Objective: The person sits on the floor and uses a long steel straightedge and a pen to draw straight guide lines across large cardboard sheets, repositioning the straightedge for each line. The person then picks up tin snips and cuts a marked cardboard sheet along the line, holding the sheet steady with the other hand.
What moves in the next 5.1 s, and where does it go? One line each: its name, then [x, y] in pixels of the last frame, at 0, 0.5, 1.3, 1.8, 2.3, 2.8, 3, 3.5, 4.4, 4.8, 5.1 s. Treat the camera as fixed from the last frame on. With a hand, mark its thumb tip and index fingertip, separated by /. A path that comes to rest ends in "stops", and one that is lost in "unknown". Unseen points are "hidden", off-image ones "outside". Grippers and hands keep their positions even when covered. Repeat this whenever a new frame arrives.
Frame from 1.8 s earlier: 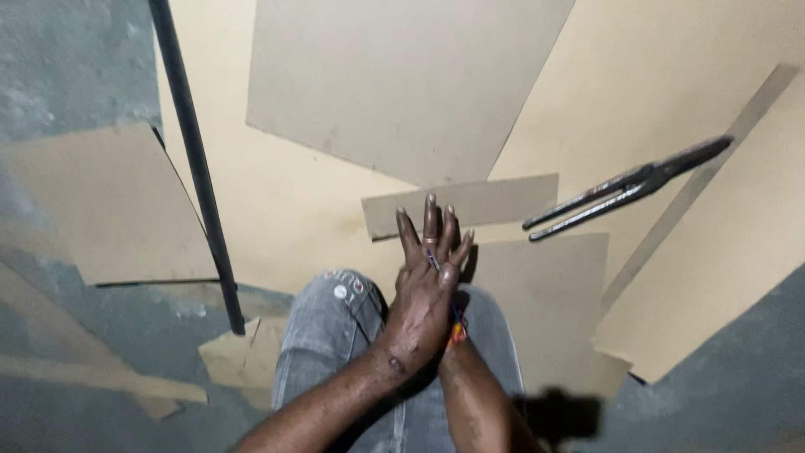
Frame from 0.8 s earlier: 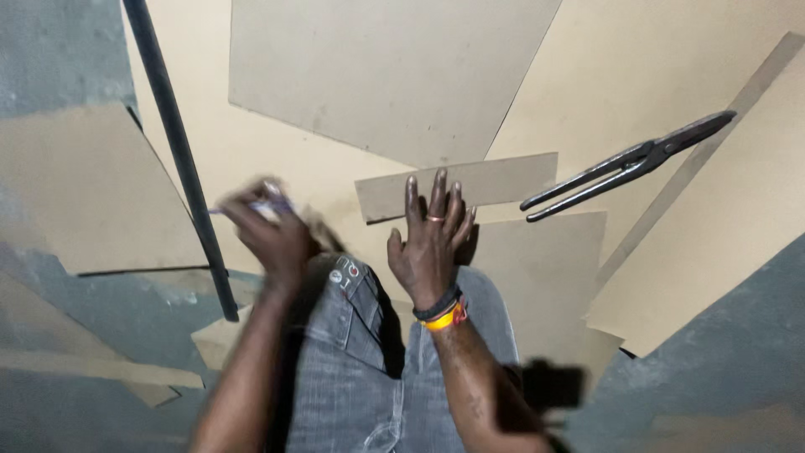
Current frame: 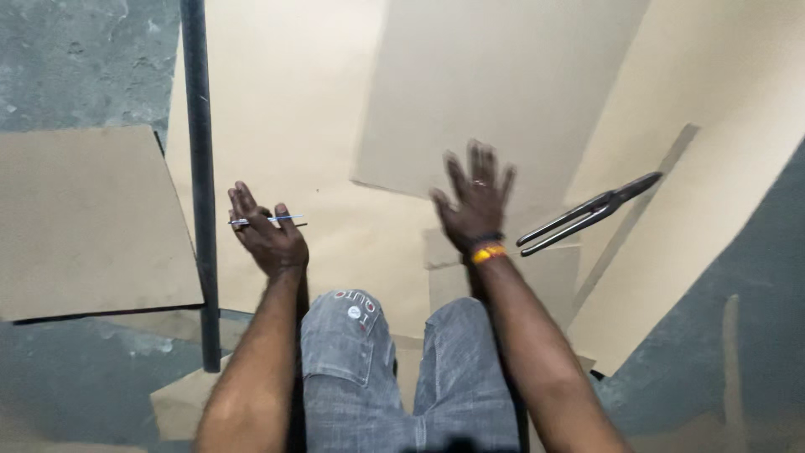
long steel straightedge: [199, 138] [199, 138] outside [160, 39] outside outside outside outside outside outside outside
blue and white pen: [268, 220] [270, 217] [205, 220] [164, 214] [285, 17] outside outside outside outside outside outside
large grey cardboard sheet: [491, 82] [630, 49] [718, 51] outside stops
short grey cardboard strip: [503, 239] [602, 273] [651, 269] [651, 269] hidden hidden hidden hidden hidden hidden hidden
left hand: [279, 205]/[240, 186] [281, 201]/[241, 184] [219, 197]/[167, 195] [177, 203]/[145, 192] outside outside outside outside outside outside outside
right hand: [436, 196]/[450, 157] [560, 219]/[603, 195] [554, 160]/[595, 146] [587, 132]/[635, 137] outside [557, 17]/outside [548, 21]/outside [540, 34]/[588, 2] outside outside outside

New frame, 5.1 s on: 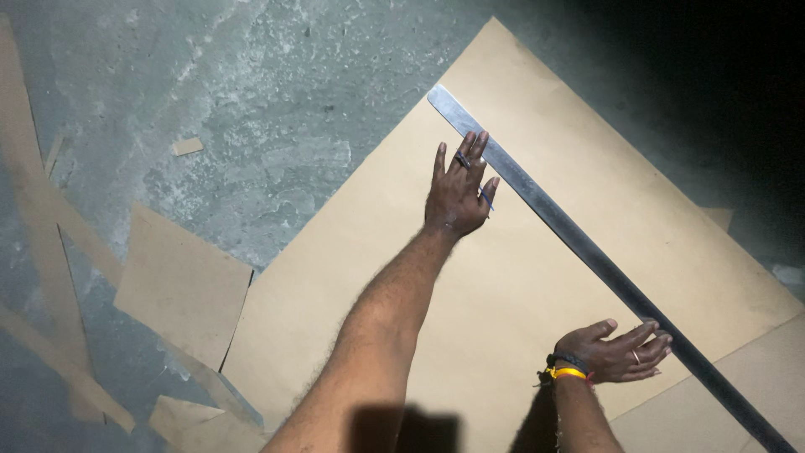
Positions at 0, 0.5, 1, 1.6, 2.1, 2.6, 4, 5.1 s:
long steel straightedge: [614, 277] [613, 276] [612, 275] [619, 283] [617, 283] [604, 285] [595, 282] [593, 279]
blue and white pen: [474, 180] [474, 179] [474, 179] [475, 182] [471, 187] [492, 224] [546, 229] [546, 228]
left hand: [492, 178]/[487, 154] [493, 178]/[485, 160] [493, 178]/[487, 153] [493, 182]/[488, 147] [491, 183]/[488, 165] [520, 218]/[527, 203] [570, 235]/[572, 231] [571, 234]/[572, 230]
right hand: [611, 327]/[659, 325] [613, 327]/[660, 324] [615, 328]/[660, 326] [608, 320]/[657, 322] [603, 327]/[656, 326] [598, 326]/[652, 328] [602, 322]/[642, 328] [602, 323]/[643, 328]

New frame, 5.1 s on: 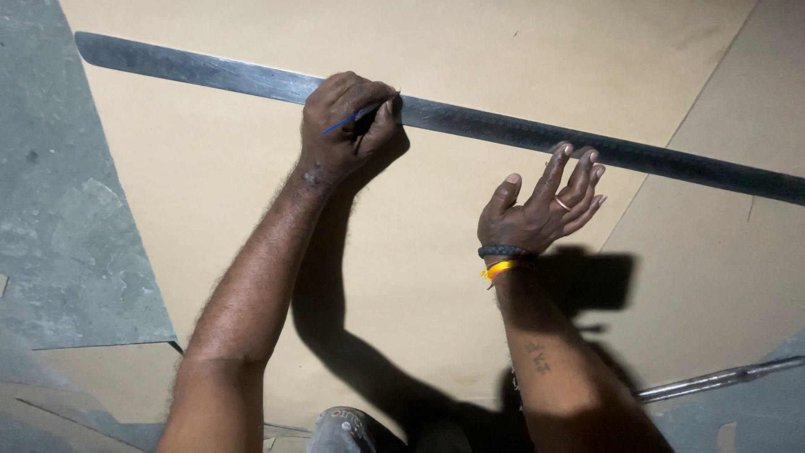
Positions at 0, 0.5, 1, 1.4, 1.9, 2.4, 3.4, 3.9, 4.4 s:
long steel straightedge: [478, 125] [479, 125] [481, 124] [479, 125] [480, 125] [481, 126] [455, 113] [431, 206] [404, 336]
blue and white pen: [357, 116] [348, 117] [355, 117] [357, 116] [359, 116] [361, 117] [365, 103] [342, 247] [320, 381]
left hand: [391, 100]/[391, 92] [383, 104]/[385, 97] [389, 100]/[391, 91] [391, 101]/[390, 91] [392, 100]/[391, 89] [391, 98]/[392, 86] [371, 87]/[367, 53] [342, 238]/[345, 214] [324, 373]/[325, 362]
right hand: [515, 170]/[566, 144] [514, 172]/[566, 144] [513, 171]/[565, 144] [513, 172]/[566, 144] [514, 172]/[565, 143] [514, 173]/[566, 144] [521, 165]/[579, 135] [522, 156]/[579, 127] [460, 294]/[509, 271]

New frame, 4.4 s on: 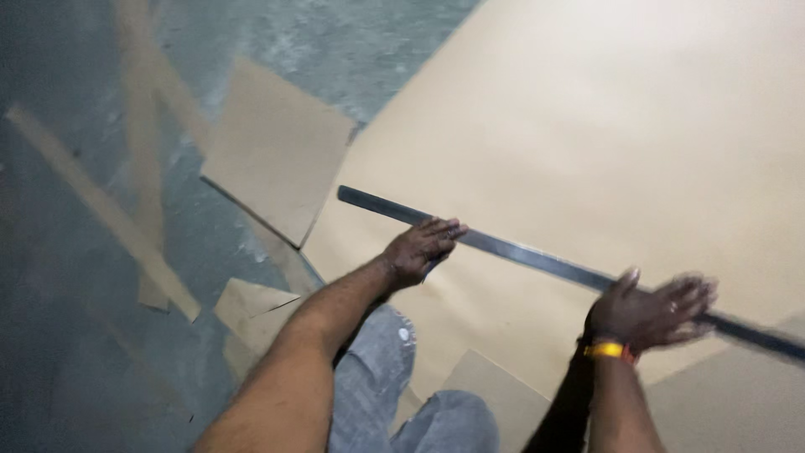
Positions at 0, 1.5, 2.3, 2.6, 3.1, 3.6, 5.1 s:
long steel straightedge: [560, 268] [474, 334] [452, 310] [446, 310] [443, 314] [438, 315] [427, 320]
blue and white pen: [435, 258] [393, 286] [268, 190] [367, 244] [361, 245] [356, 244] [349, 248]
small squarish cardboard piece: [277, 151] [277, 151] [233, 144] [229, 176] stops
left hand: [447, 253]/[455, 246] [409, 271]/[420, 261] [281, 182]/[250, 171] [378, 243]/[372, 227] [377, 245]/[371, 221] [373, 247]/[367, 223] [368, 249]/[360, 236]
right hand: [633, 272]/[698, 280] [503, 375]/[523, 382] [452, 320]/[475, 337] [457, 318]/[483, 336] [467, 316]/[483, 336] [453, 327]/[475, 344] [442, 338]/[452, 340]

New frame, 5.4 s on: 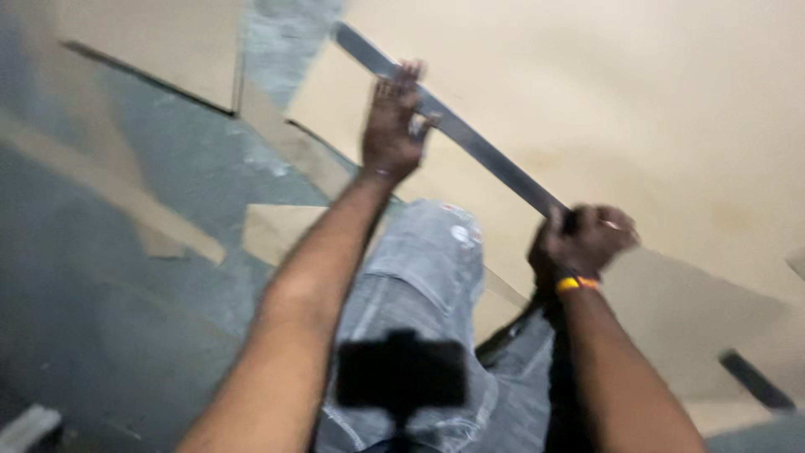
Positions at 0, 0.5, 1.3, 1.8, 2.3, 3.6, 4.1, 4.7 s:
long steel straightedge: [547, 204] [546, 195] [549, 195] [549, 196] [550, 196] [540, 205] [531, 206] [528, 204]
blue and white pen: [416, 120] [420, 116] [418, 113] [419, 114] [421, 114] [485, 169] [477, 189] [483, 187]
left hand: [435, 117]/[423, 79] [444, 113]/[428, 78] [444, 112]/[426, 70] [442, 109]/[428, 72] [442, 109]/[429, 77] [516, 179]/[520, 168] [502, 182]/[509, 178] [508, 184]/[513, 178]
right hand: [554, 214]/[570, 221] [568, 209]/[585, 222] [572, 208]/[593, 218] [572, 207]/[594, 217] [571, 207]/[593, 215] [546, 215]/[567, 219] stops

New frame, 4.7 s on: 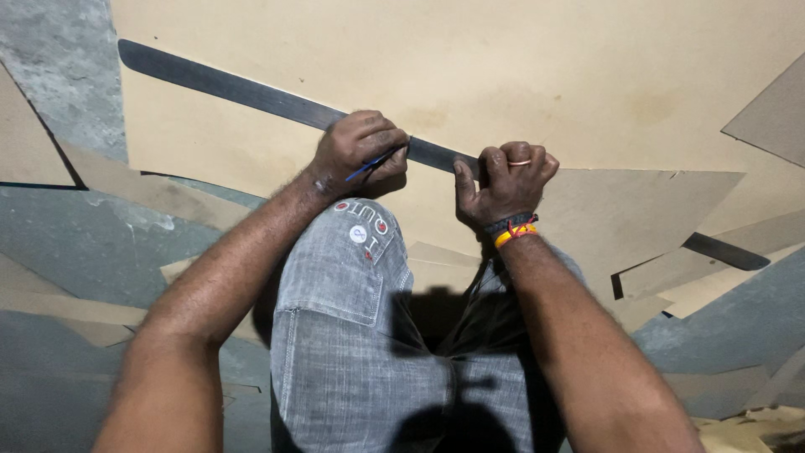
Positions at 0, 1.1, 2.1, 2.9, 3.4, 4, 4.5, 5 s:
long steel straightedge: [440, 157] [443, 158] outside outside outside outside outside outside
blue and white pen: [374, 162] [373, 158] [236, 57] [392, 90] [364, 127] [383, 123] stops
left hand: [401, 148]/[403, 140] [401, 140]/[407, 130] [282, 52]/[270, 50] [387, 76]/[388, 51] [412, 118]/[379, 65] [426, 144]/[383, 98] [425, 147]/[381, 100] [425, 149]/[388, 85]
right hand: [457, 163]/[483, 165] [458, 164]/[482, 167] [455, 156]/[486, 123] [458, 152]/[492, 118] [467, 150]/[497, 119] [475, 144]/[510, 114] outside outside

